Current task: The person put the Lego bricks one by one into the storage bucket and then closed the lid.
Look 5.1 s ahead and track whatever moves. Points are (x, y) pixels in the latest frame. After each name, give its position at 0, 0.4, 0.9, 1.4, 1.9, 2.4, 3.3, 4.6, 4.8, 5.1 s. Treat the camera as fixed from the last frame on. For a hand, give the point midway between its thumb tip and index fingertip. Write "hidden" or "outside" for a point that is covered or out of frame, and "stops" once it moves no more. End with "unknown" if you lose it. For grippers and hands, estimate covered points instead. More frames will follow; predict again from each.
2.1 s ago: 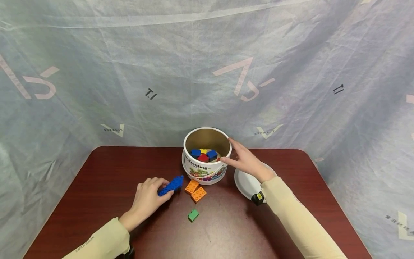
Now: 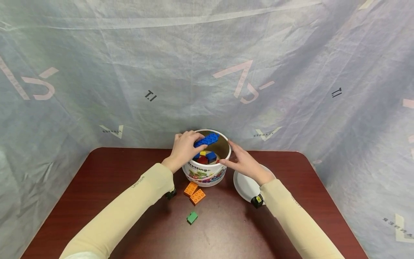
long blue Lego brick: (206, 141) (209, 146) (205, 162) stops
left hand: (206, 143) (208, 148) (208, 147) (203, 150) (198, 160) (198, 189) (196, 218) (195, 219) (195, 217) (196, 212)

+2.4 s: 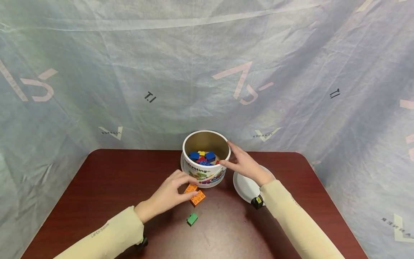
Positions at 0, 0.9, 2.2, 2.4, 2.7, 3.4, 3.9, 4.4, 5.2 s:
small green Lego brick: (192, 219) (192, 219) (193, 219) (193, 217) (194, 212) (196, 188) (201, 164) (202, 148) (200, 144)
left hand: (199, 190) (196, 219) (195, 221) (195, 219) (196, 213) (198, 190) (201, 167) (203, 151) (202, 145)

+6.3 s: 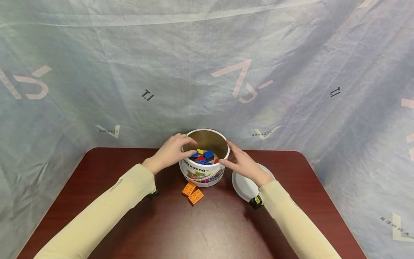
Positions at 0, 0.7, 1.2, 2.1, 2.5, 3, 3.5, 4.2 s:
left hand: (197, 150) (192, 171) (187, 184) (189, 192) (190, 191) (188, 191) (186, 192) (183, 194)

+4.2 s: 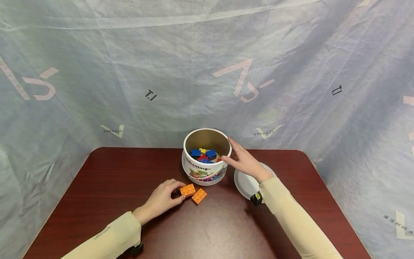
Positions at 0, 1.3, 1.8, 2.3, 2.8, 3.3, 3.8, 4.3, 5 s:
orange Lego brick: (188, 190) (201, 165) (203, 142) (202, 133) (207, 136) (207, 138) (195, 154) hidden hidden
left hand: (186, 193) (198, 168) (201, 144) (201, 135) (205, 137) (205, 139) (202, 139) (198, 144) (199, 171)

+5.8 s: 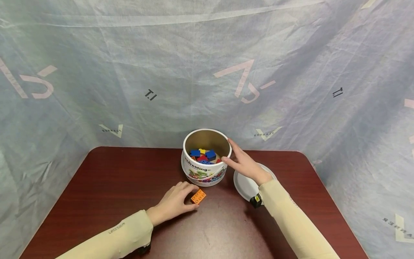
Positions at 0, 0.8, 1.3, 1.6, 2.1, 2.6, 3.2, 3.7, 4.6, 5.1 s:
orange Lego brick: (199, 196) (199, 197) (201, 199) (204, 195) (204, 188) (199, 174) (198, 157) (203, 142) (204, 135) (205, 140)
left hand: (199, 198) (198, 202) (198, 201) (202, 199) (202, 190) (196, 177) (196, 159) (200, 144) (203, 135) (205, 138)

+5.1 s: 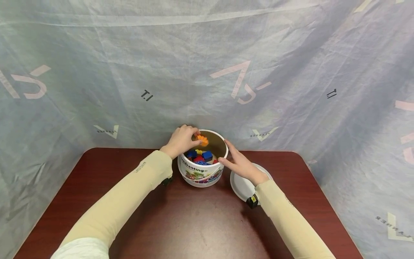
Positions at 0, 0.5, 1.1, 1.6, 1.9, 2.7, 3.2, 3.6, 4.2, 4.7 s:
orange Lego brick: (202, 140) (200, 150) stops
left hand: (201, 138) (199, 140) (199, 148) (210, 167) (222, 181) (231, 187) (232, 187) (233, 186) (234, 191) (237, 192)
right hand: (222, 149) (222, 149) (223, 150) (235, 156) (246, 163) (272, 179) (274, 182) (274, 183) (274, 184) (278, 182)

